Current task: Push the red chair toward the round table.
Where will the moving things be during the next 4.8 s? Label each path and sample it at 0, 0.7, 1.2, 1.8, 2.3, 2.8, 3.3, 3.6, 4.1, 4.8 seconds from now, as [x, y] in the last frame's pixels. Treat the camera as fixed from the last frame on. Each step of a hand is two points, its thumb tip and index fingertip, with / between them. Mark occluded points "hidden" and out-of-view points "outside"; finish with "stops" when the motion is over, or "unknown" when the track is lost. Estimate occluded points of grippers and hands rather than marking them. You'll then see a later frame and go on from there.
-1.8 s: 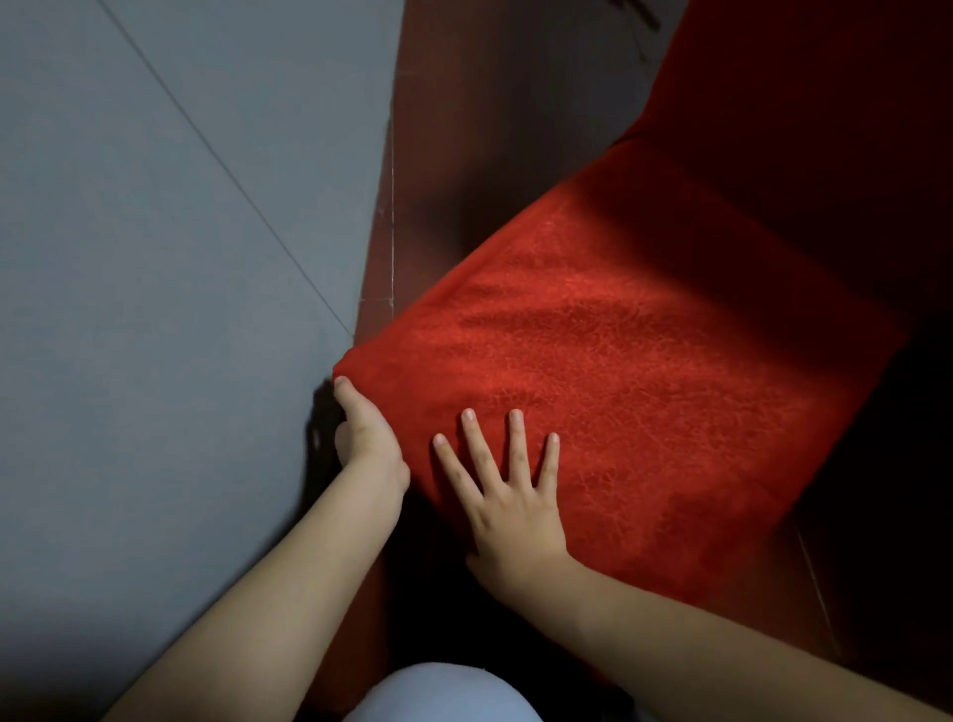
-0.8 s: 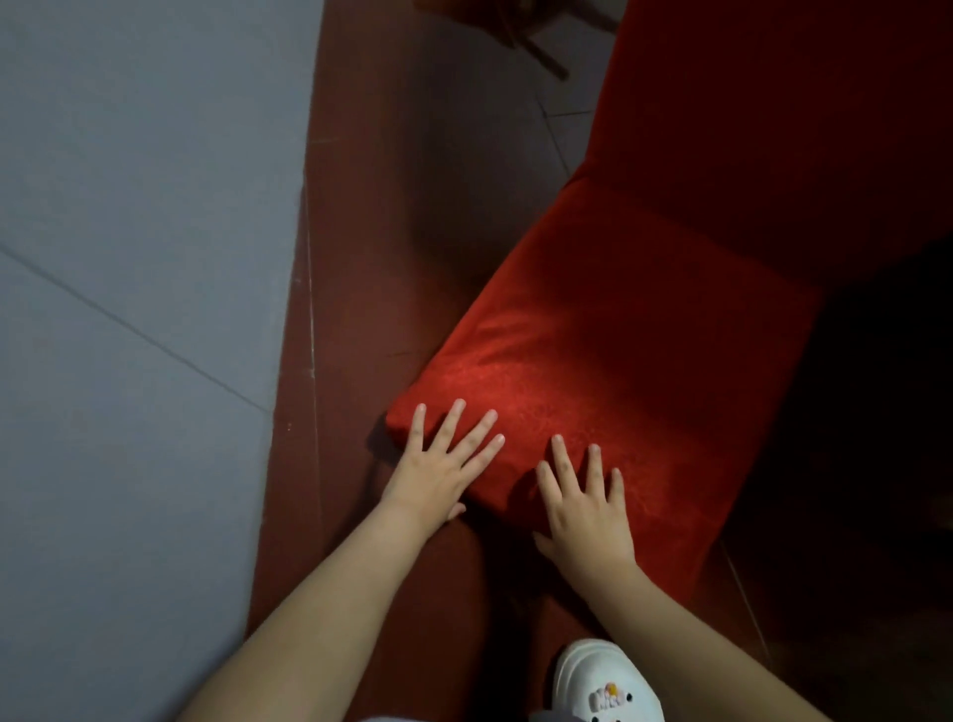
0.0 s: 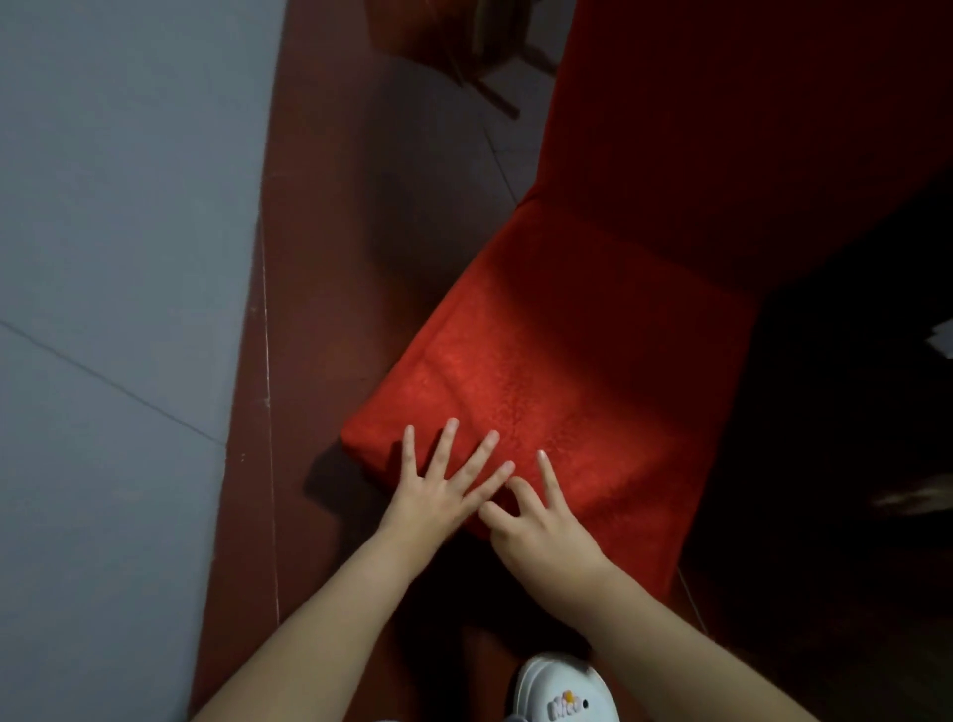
red fabric-covered chair: [610, 313] [673, 205] [743, 64] [717, 42] [696, 24] outside outside outside outside outside
left hand: [460, 520]/[500, 454] [570, 383]/[666, 271] [763, 71]/outside unknown
right hand: [517, 550]/[500, 537] [691, 514]/[691, 365] outside unknown

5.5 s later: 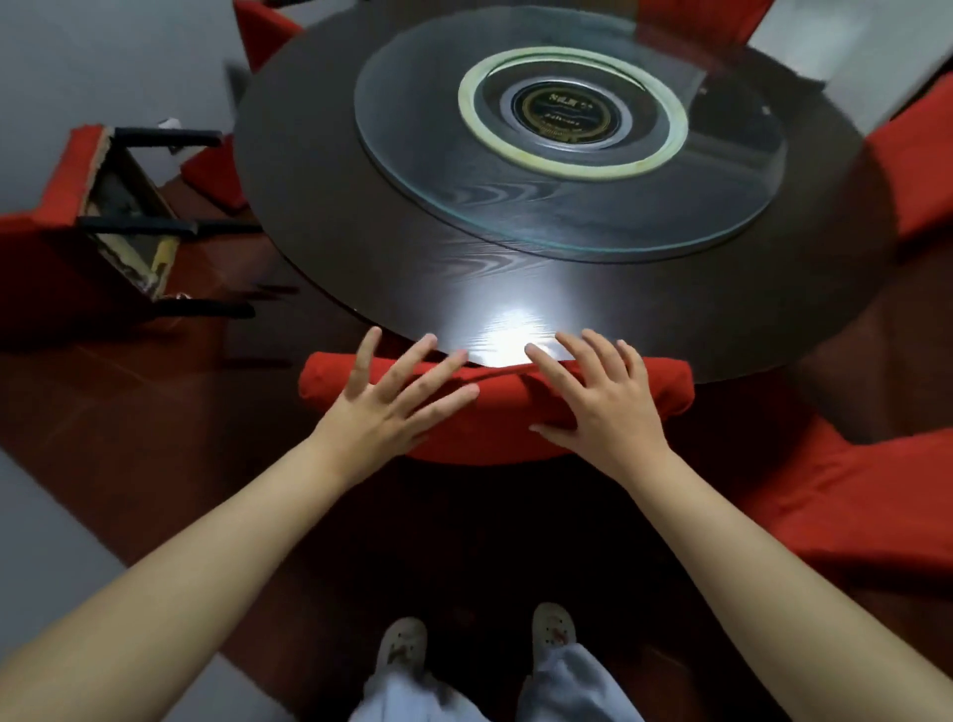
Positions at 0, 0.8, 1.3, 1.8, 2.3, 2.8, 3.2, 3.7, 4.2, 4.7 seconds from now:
red fabric-covered chair: [496, 414] [491, 395] [488, 392] [479, 387] [482, 368] [482, 368] hidden hidden hidden hidden
left hand: [412, 420]/[466, 371] [370, 324]/[435, 283] [370, 342]/[425, 282] [429, 342]/[449, 273] [275, 225]/[338, 203] outside outside outside outside outside
right hand: [537, 425]/[536, 345] [492, 396]/[498, 317] [513, 390]/[490, 314] [491, 377]/[499, 294] [519, 226]/[510, 195] [24, 228]/[36, 221] outside outside outside outside

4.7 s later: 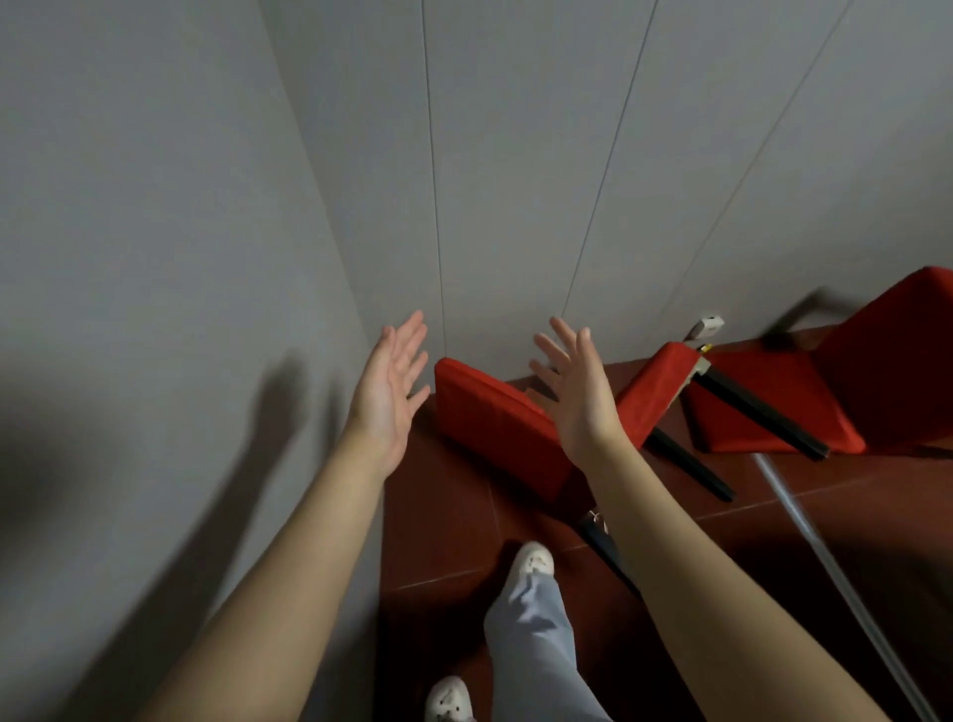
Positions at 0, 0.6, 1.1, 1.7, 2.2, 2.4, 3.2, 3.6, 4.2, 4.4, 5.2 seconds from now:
red fabric-covered chair: [558, 447] [558, 447] [558, 447] [566, 437] [590, 454] [603, 467] [647, 409] [678, 413] [705, 433] [694, 437] [723, 499]
left hand: [389, 327]/[421, 310] [430, 281]/[444, 278] [431, 331]/[439, 334] [441, 345]/[447, 349] [434, 378]/[437, 365] [435, 401]/[443, 369] [538, 318]/[558, 302] [604, 326]/[626, 309] [685, 389]/[728, 361] [631, 407]/[704, 371] [577, 379]/[668, 377]
right hand: [580, 330]/[551, 319] [520, 277]/[509, 282] [473, 334]/[473, 336] [453, 392]/[466, 364] [459, 399]/[469, 372] [460, 408]/[469, 383] [556, 336]/[577, 299] [615, 342]/[646, 293] [686, 384]/[736, 300] [704, 415]/[774, 341] [703, 461]/[763, 395]

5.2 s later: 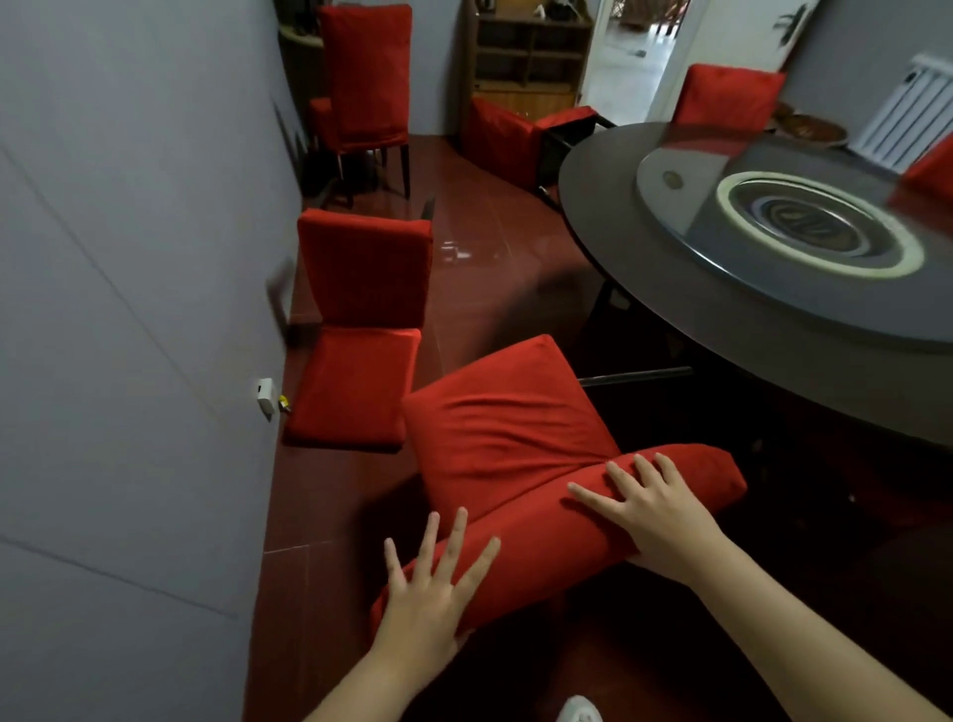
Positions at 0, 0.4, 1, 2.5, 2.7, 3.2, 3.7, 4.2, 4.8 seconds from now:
red fabric-covered chair: [529, 484] [560, 467] [621, 454] [688, 463] [697, 464] [684, 386] [643, 324] [664, 343] [793, 409]
left hand: [466, 684]/[486, 545] [526, 607]/[536, 514] [625, 545]/[642, 470] [655, 532]/[673, 473] [660, 522]/[676, 472] [631, 369]/[648, 328] [612, 299]/[620, 261] [623, 305]/[635, 279] [738, 329]/[769, 304]
right hand: [610, 549]/[569, 473] [647, 532]/[616, 466] [734, 488]/[706, 435] [773, 515]/[757, 462] [793, 512]/[763, 461] [747, 369]/[733, 310] [709, 301]/[699, 274] [744, 327]/[724, 296] [911, 391]/[894, 347]

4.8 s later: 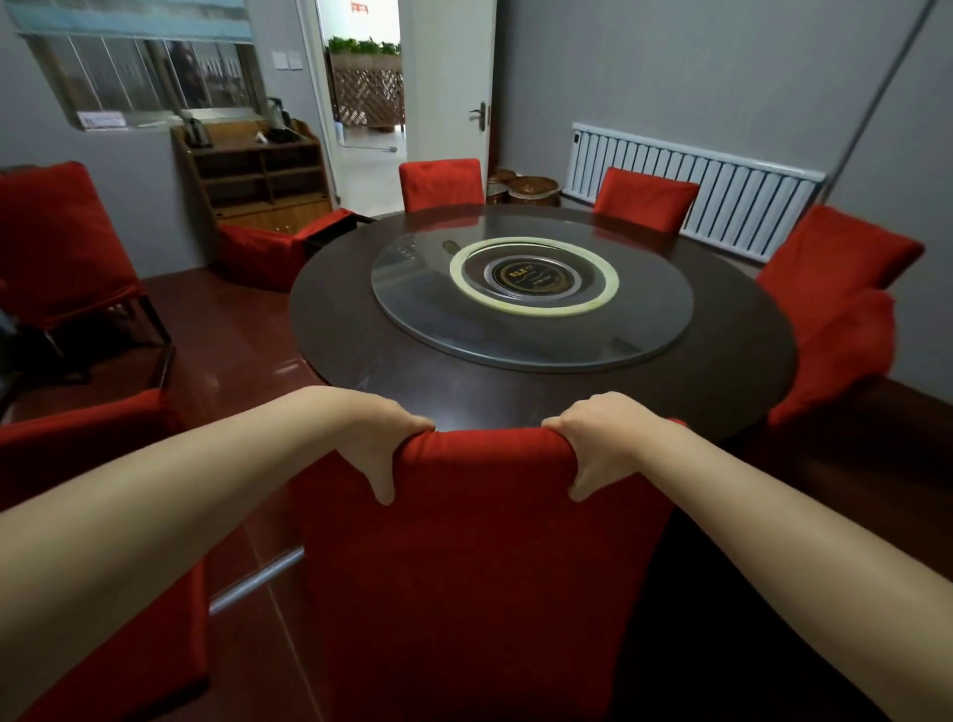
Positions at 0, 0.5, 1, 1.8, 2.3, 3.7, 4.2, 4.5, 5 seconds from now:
red fabric-covered chair: [476, 566] [490, 505] [486, 498] [463, 502] [434, 500] [425, 539] [420, 551] [417, 550] [476, 491]
left hand: [387, 501]/[430, 440] [417, 455]/[449, 403] [412, 461]/[442, 416] [388, 482]/[421, 430] [378, 484]/[412, 436] [356, 551]/[392, 496] [356, 566]/[386, 505] [358, 553]/[383, 518] [26, 522]/[82, 494]
right hand: [567, 499]/[549, 444] [575, 470]/[567, 422] [553, 486]/[553, 442] [518, 497]/[515, 442] [495, 508]/[502, 455] [487, 605]/[495, 536] [467, 600]/[480, 530] [444, 539]/[465, 524] [239, 460]/[204, 462]

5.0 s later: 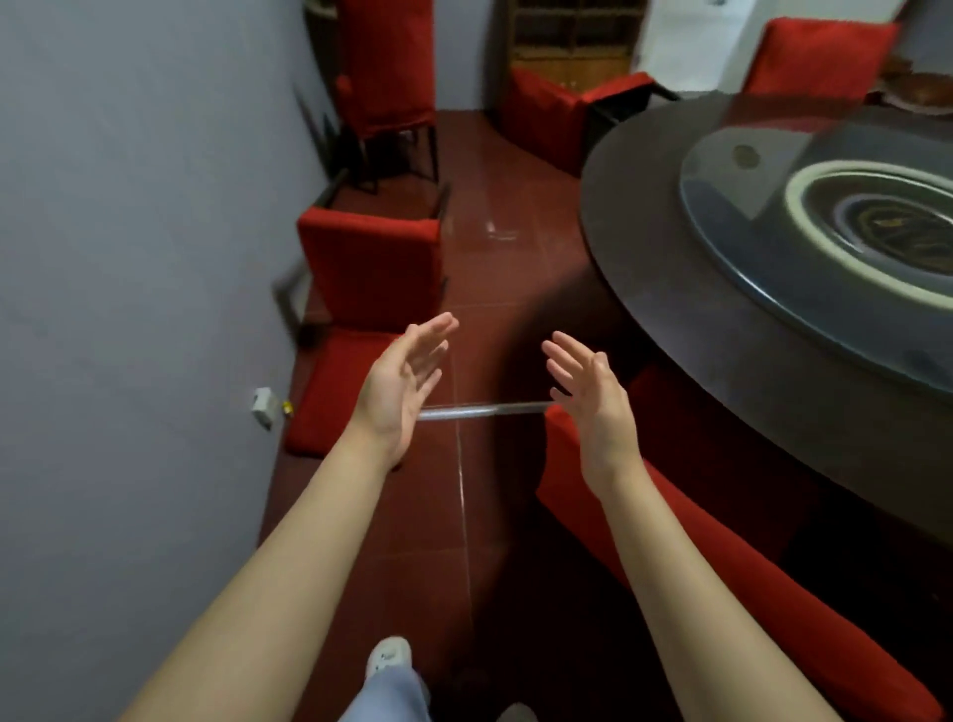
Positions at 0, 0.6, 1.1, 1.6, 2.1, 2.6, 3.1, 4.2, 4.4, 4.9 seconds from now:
red fabric-covered chair: [365, 320] [365, 320] [365, 320] [365, 320] [365, 320] [365, 320] [365, 369] [364, 249] [365, 222] [358, 176]
left hand: [419, 327]/[459, 321] [159, 259]/[195, 242] [246, 227]/[269, 225] [297, 289]/[298, 282] [320, 367]/[314, 353] [331, 388]/[315, 371] [327, 383]/[317, 390] [328, 282]/[316, 305] [326, 248]/[316, 267] [337, 183]/[335, 160]
right hand: [593, 352]/[553, 336] [327, 240]/[313, 244] [363, 217]/[361, 225] [348, 271]/[357, 274] [365, 357]/[381, 344] [381, 392]/[400, 375] [379, 391]/[401, 372] [332, 290]/[349, 281] [327, 253]/[346, 241] [353, 219]/[353, 190]

